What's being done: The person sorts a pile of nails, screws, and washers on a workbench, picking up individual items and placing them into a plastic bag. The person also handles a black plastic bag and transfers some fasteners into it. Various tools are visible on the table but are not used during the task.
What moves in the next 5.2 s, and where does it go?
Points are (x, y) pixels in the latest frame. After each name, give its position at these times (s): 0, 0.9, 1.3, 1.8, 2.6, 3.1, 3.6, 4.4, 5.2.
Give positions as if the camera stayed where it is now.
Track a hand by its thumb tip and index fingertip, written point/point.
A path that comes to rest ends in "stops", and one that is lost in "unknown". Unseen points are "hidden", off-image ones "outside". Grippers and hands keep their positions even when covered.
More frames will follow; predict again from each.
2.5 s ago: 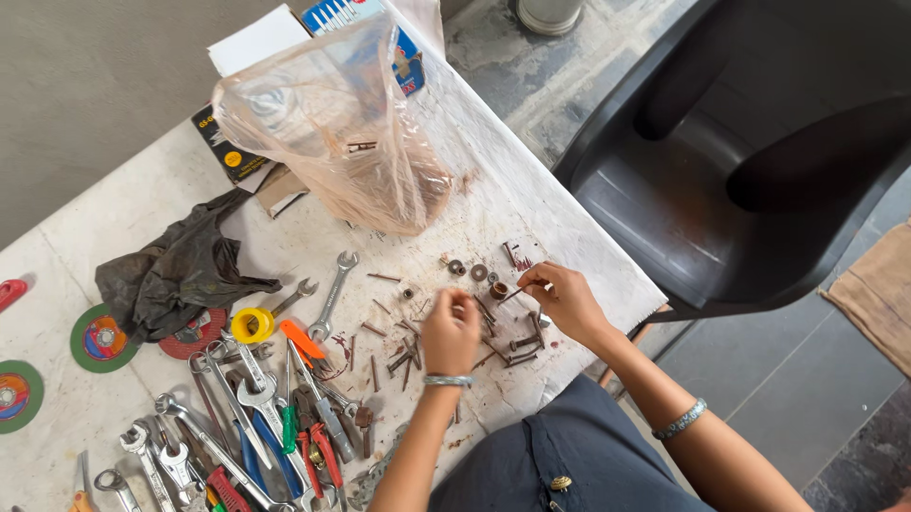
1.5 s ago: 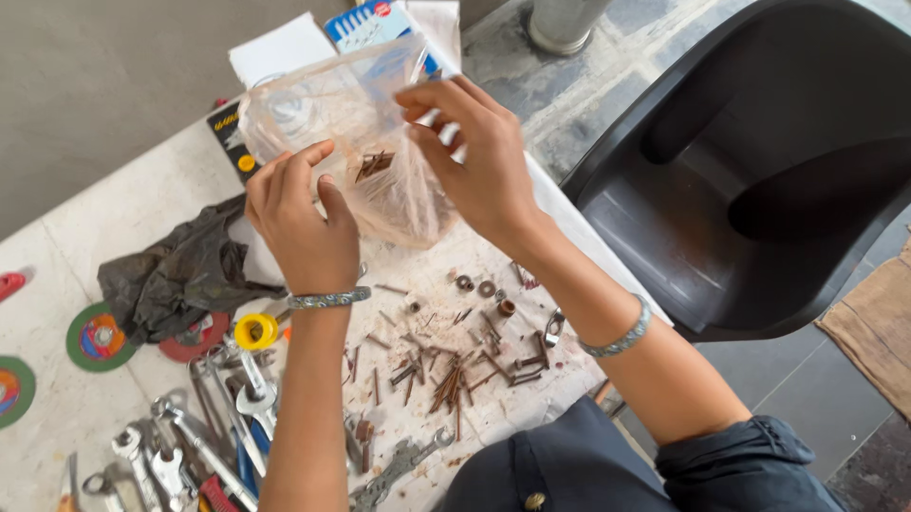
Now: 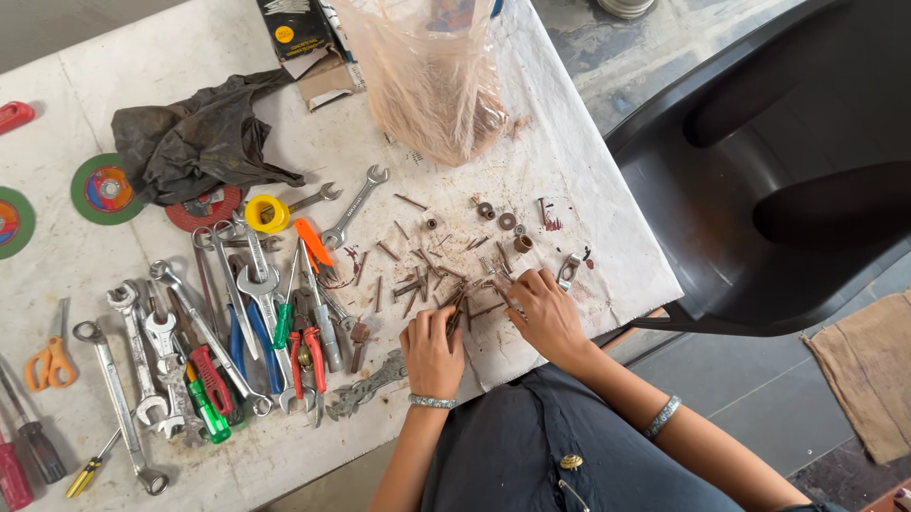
long rusty nail: hidden (469, 303) (460, 286) (442, 262) hidden hidden hidden hidden hidden
left hand: (460, 328)/(453, 311) (460, 323)/(456, 325) (455, 322)/(450, 324) (399, 326)/(387, 313) (429, 331)/(422, 325) (417, 328)/(415, 321) (459, 342)/(450, 343) (431, 319)/(431, 315) (406, 307)/(403, 310)
right hand: (508, 311)/(510, 295) (486, 299)/(484, 295) (467, 292)/(465, 284) (470, 259)/(456, 250) (424, 215)/(412, 215) (472, 290)/(474, 284) (467, 296)/(459, 293) (479, 279)/(482, 270) (473, 297)/(467, 292)

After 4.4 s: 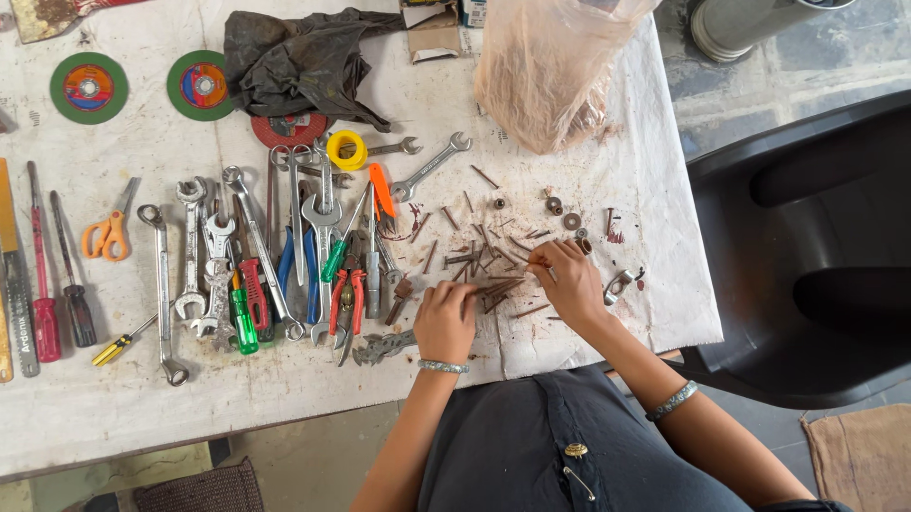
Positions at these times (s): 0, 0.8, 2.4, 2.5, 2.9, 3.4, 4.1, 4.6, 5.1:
rusty nail: hidden hidden hidden hidden hidden hidden (505, 290) (634, 49) hidden
left hand: (472, 296)/(473, 292) (451, 278)/(448, 280) (461, 283)/(447, 254) (457, 286)/(446, 257) (466, 295)/(464, 282) (471, 301)/(472, 291) (491, 306)/(490, 294) (498, 301)/(493, 300) (495, 295)/(490, 290)
right hand: (527, 270)/(533, 262) (517, 286)/(512, 280) unknown

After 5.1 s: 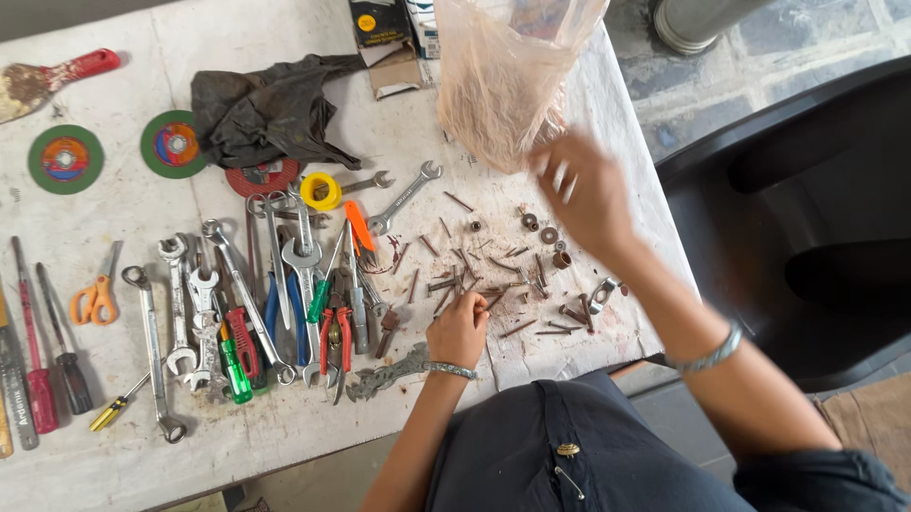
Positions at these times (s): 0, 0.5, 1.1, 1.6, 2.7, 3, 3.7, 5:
left hand: (487, 312)/(481, 307) (452, 302)/(452, 287) (444, 314)/(443, 298) (452, 314)/(452, 297) (469, 325)/(466, 323) (485, 308)/(482, 298) (484, 302)/(479, 299) (499, 296)/(500, 291)
right hand: (542, 176)/(534, 165) (508, 304)/(502, 297) (499, 304)/(497, 295) (499, 311)/(501, 302) unknown

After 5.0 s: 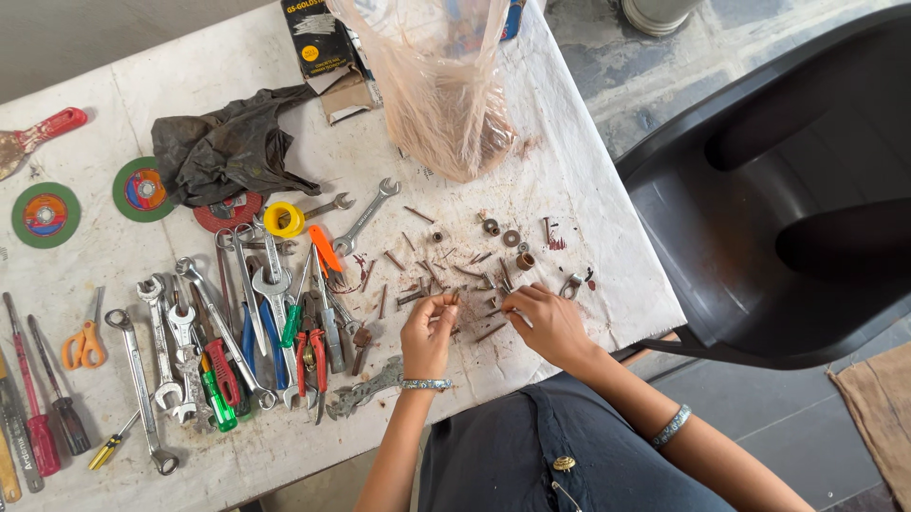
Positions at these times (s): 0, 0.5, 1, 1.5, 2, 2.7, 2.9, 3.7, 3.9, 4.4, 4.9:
dark flat-headed screw: (548, 230) (548, 230) (548, 230) (548, 230) (548, 230) (557, 226) (557, 222) (531, 202) (524, 163) (516, 32) outside
rusty nail: hidden hidden hidden hidden hidden (417, 235) (416, 231) (437, 204) (409, 153) (431, 19) outside
small bunch of rusty nails: (453, 296) (464, 286) (462, 285) (446, 8) hidden hidden hidden hidden hidden hidden hidden
left hand: (452, 306)/(453, 301) (458, 301)/(458, 291) (457, 299)/(456, 289) (430, 46)/(432, 34) (374, 58)/(375, 31) (411, 248)/(403, 246) (413, 232)/(399, 221) (431, 208)/(427, 205) (412, 161)/(407, 158) (433, 39)/(433, 30) (452, 10)/(446, 6)
right hand: (509, 313)/(509, 308) (505, 272)/(507, 265) (512, 283)/(504, 264) (516, 251)/(506, 240) outside (570, 227)/(571, 221) (562, 227)/(568, 224) (545, 209)/(547, 201) (545, 170)/(543, 158) (554, 35)/(552, 22) outside

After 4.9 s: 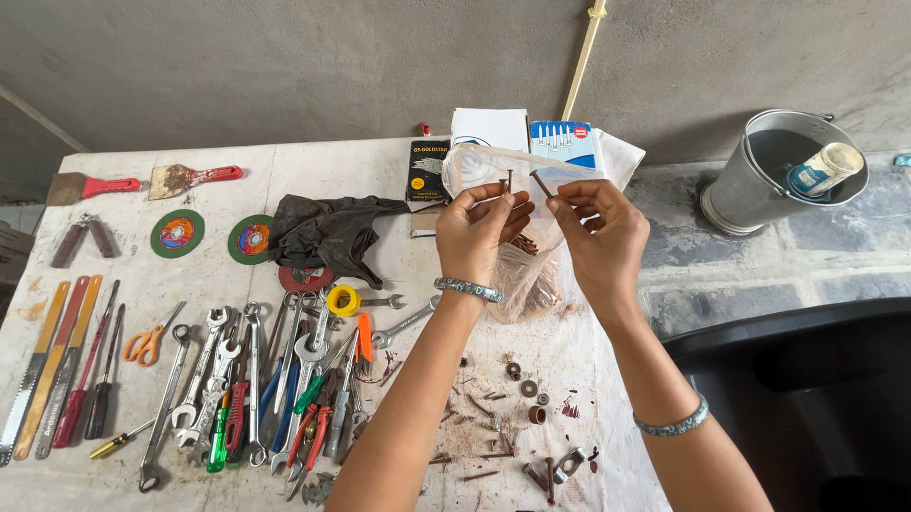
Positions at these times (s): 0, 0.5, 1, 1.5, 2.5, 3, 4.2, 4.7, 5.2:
black plastic bag: (327, 235) (327, 235) (327, 235) (295, 216) (320, 244) (302, 259) (324, 274) (314, 268) (292, 263)
dark flat-headed screw: (541, 185) (488, 227) (524, 195) hidden hidden hidden hidden hidden hidden
rusty nail: (508, 182) (484, 232) (541, 193) hidden hidden hidden hidden hidden hidden
left hand: (506, 196)/(505, 189) (491, 244)/(490, 232) (488, 321)/(485, 312) (366, 250)/(349, 235) (372, 285)/(368, 253) (364, 308)/(362, 290) (362, 319)/(358, 260) (338, 297)/(330, 252) (337, 292)/(329, 251)
right hand: (554, 202)/(561, 193) (498, 234)/(499, 215) (560, 186)/(564, 182) (478, 333)/(473, 323) (444, 373)/(445, 365) (394, 325)/(388, 327) (464, 339)/(472, 330) (457, 349)/(461, 347) (440, 345)/(444, 342)

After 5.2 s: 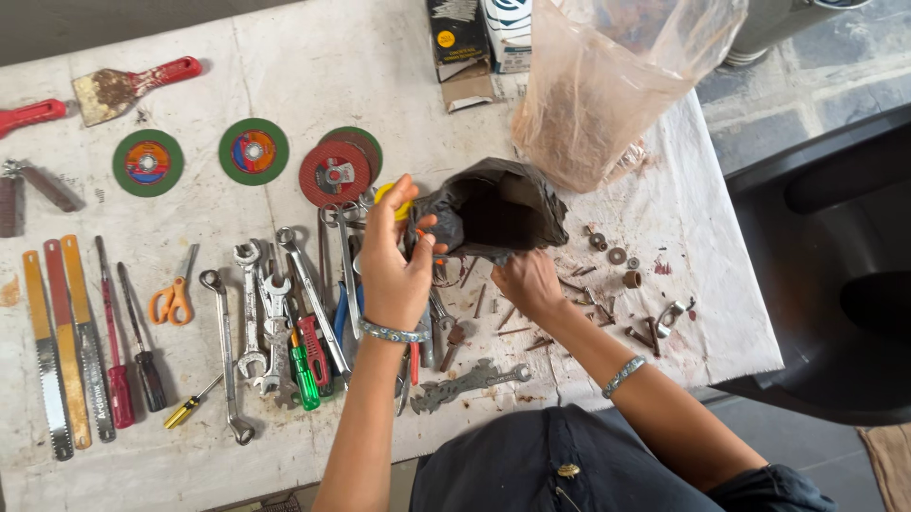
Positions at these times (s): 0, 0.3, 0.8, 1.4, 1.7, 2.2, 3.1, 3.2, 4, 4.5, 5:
black plastic bag: (491, 210) (490, 212) (500, 199) (506, 212) (510, 221) (511, 224) (514, 229) (515, 229) (522, 225) (520, 222) (533, 221)
short rusty nail: hidden hidden hidden hidden hidden hidden hidden hidden (574, 326) (561, 275) hidden
left hand: (428, 232)/(410, 178) (432, 233)/(418, 176) (442, 238)/(425, 179) (458, 240)/(444, 188) (463, 251)/(456, 200) (457, 258)/(453, 209) (461, 260)/(457, 217) (462, 257)/(460, 215) (476, 262)/(473, 217) (481, 264)/(480, 215) (492, 251)/(484, 202)
right hand: (502, 262)/(505, 258) (477, 275)/(471, 260) (492, 245)/(499, 236) (519, 316)/(517, 310) (519, 275)/(524, 275) (487, 318)/(475, 309) (540, 353)/(526, 334) (543, 351)/(529, 334) (554, 340)/(567, 310) (583, 290)/(573, 279) (566, 342)/(565, 332)

